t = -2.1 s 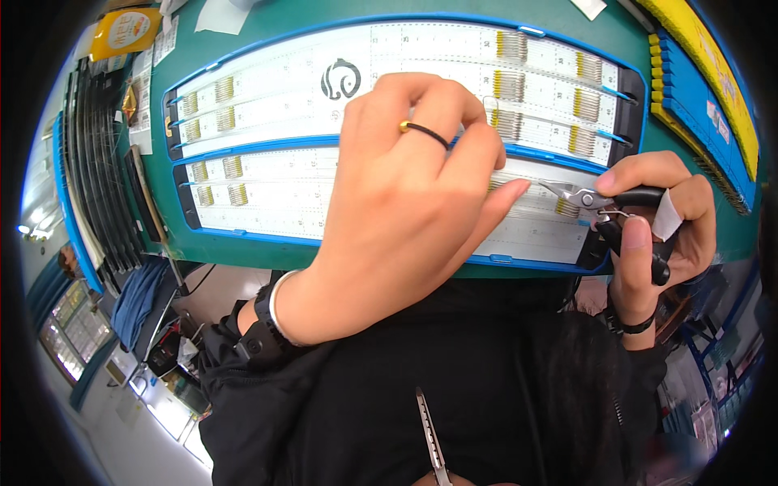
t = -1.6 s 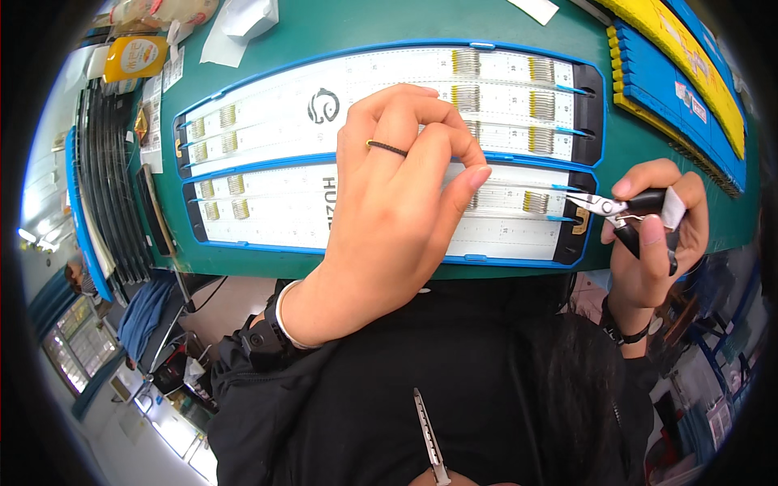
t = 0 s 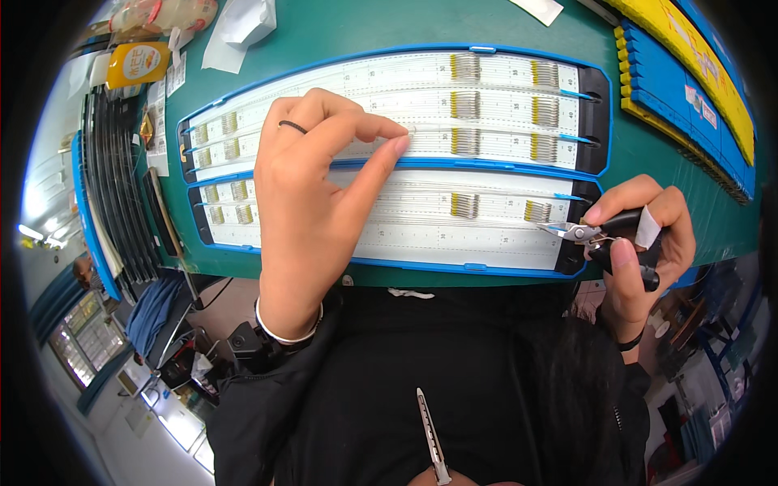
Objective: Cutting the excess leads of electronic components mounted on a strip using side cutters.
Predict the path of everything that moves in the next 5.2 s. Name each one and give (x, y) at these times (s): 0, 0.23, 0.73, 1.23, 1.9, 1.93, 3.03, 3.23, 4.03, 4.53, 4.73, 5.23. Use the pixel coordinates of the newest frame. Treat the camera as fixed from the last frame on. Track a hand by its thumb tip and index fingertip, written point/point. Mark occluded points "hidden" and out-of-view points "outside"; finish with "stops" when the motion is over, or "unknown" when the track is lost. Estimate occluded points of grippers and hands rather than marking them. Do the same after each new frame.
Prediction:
black-handled small pliers: (604, 241) (607, 241) (602, 227) (591, 233) (638, 260) (637, 261) (629, 188) (620, 181) (618, 168) (616, 179) (625, 178) (626, 184)
thin fishing line with hooks: (410, 132) (422, 127) (496, 185) (530, 211) hidden hidden hidden hidden hidden hidden hidden hidden
left hand: (384, 144)/(383, 135) (398, 139)/(395, 127) (445, 183)/(458, 166) (484, 215)/(493, 203) (492, 241)/(540, 234) (493, 240)/(540, 232) (485, 235)/(528, 191) (475, 254)/(510, 189) (481, 253)/(486, 171) (509, 257)/(515, 178) (510, 260)/(517, 181) (520, 266)/(524, 191)
right hand: (613, 237)/(641, 233) (616, 240)/(643, 234) (599, 245)/(639, 225) (584, 279)/(626, 230) (640, 307)/(659, 250) (639, 308)/(660, 252) (648, 204)/(660, 186) (635, 190)/(659, 182) (633, 165)/(658, 172) (628, 178)/(655, 184) (641, 169)/(663, 185) (645, 172)/(665, 191)

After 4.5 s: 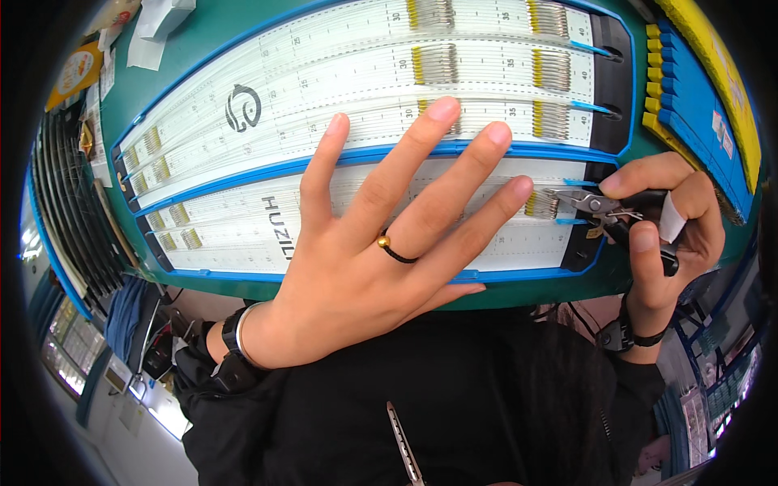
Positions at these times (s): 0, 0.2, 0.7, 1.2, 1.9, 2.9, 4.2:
black-handled small pliers: (621, 214) (630, 213) (630, 218) (629, 219) (626, 221) (627, 225) (680, 182)
left hand: (482, 284)/(495, 192) (482, 288)/(497, 196) (494, 294)/(505, 207) (493, 293)/(504, 210) unknown
right hand: (637, 221)/(663, 226) (653, 211)/(672, 229) (656, 212)/(673, 236) (655, 211)/(672, 237) (652, 218)/(670, 240) (645, 232)/(675, 236) (695, 183)/(691, 167)

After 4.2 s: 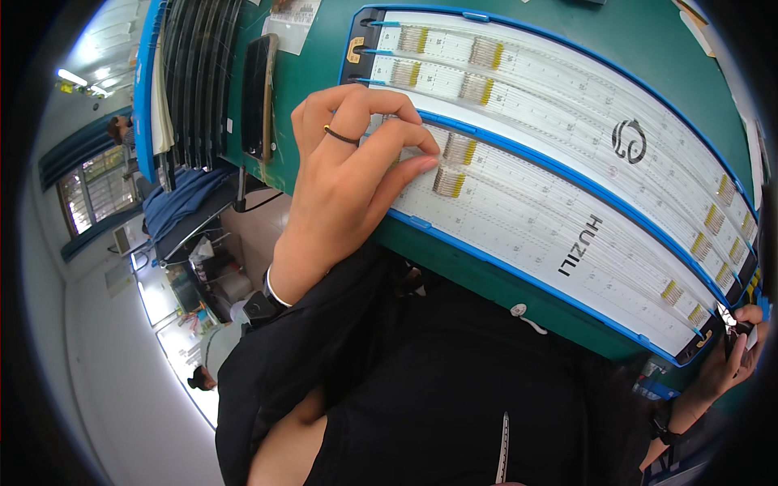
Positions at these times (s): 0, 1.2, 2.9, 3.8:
black-handled small pliers: (734, 330) hidden hidden (647, 341)
thin fishing line with hooks: hidden hidden outside (426, 243)
left hand: (414, 160)/(416, 145) (404, 222)/(389, 123) outside/(511, 467) (340, 121)/(333, 107)

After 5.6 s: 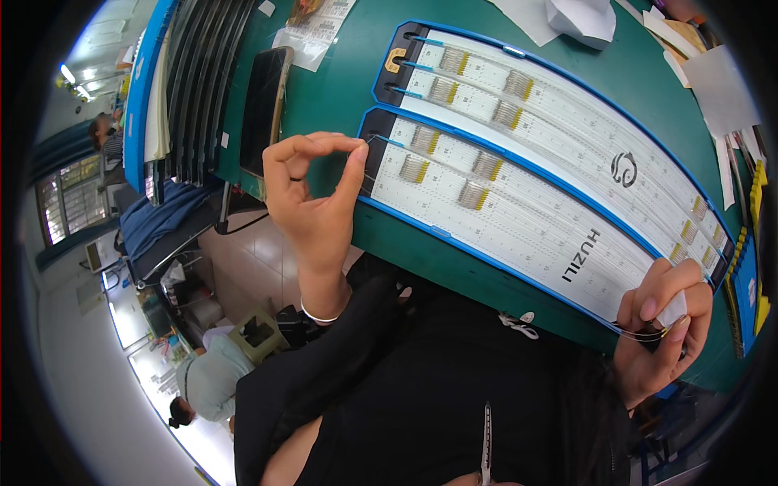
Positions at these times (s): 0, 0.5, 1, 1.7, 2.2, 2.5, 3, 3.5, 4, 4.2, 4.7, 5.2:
black-handled small pliers: (652, 333) (654, 335) (662, 340) (654, 341) (693, 340) (737, 345) (696, 322) (692, 322) (690, 322) stops
thin fishing line with hooks: (472, 267) (478, 270) (522, 281) (610, 317) (648, 297) (653, 285) (659, 292) (662, 293) (652, 286) (645, 239) (655, 236) (662, 232)
left hand: (360, 150)/(321, 142) (358, 149)/(323, 145) (381, 147)/(347, 135) (587, 258)/(602, 241) (610, 265)/(619, 248) (627, 277)/(641, 262) (633, 282)/(650, 271) (632, 285)/(658, 268) (633, 279)/(657, 257) (632, 252)/(653, 230) (640, 244)/(646, 233) (644, 236)/(649, 230)
right hand: (685, 321)/(661, 313) (687, 325)/(661, 313) (683, 322)/(664, 315) (651, 300)/(666, 302) (687, 302)/(703, 305) unknown

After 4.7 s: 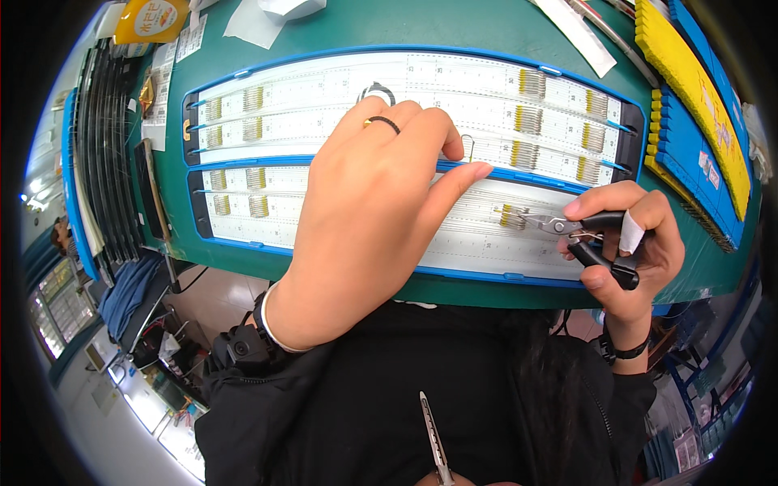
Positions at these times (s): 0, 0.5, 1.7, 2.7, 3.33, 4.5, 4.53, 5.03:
left hand: (459, 169)/(449, 154) (462, 156)/(458, 148) (343, 261)/(285, 277) (462, 303)/(501, 184) (468, 287)/(491, 202) (472, 289)/(481, 217) (471, 288)/(480, 216) (470, 287)/(476, 208)
right hand: (570, 273)/(626, 238) (573, 268)/(626, 235) (600, 258)/(635, 234) (602, 245)/(633, 231) (591, 243)/(634, 227) (601, 230)/(629, 238) (600, 231)/(627, 240) (595, 233)/(629, 241)

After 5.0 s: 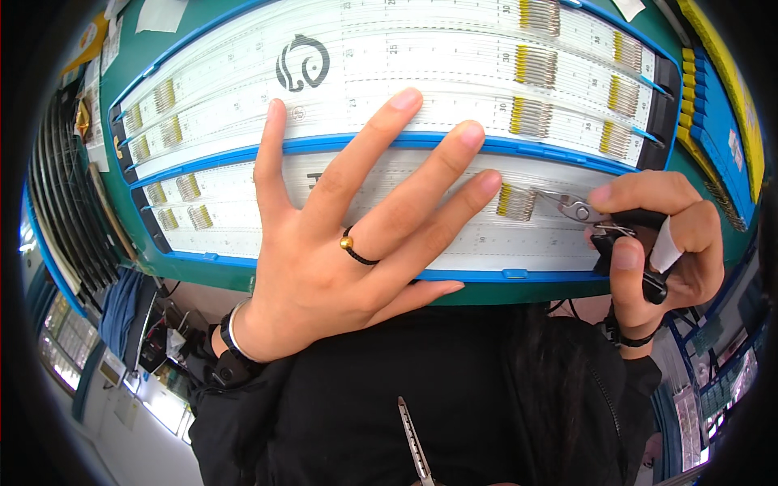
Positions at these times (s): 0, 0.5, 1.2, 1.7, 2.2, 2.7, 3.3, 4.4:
black-handled small pliers: (613, 224) (606, 249) (608, 245) (610, 240) (617, 235) (617, 235) (618, 234) (611, 243)
right hand: (625, 237)/(661, 245) (613, 265)/(659, 270) (617, 259)/(663, 266) (624, 246)/(666, 260) (630, 246)/(670, 258) unknown

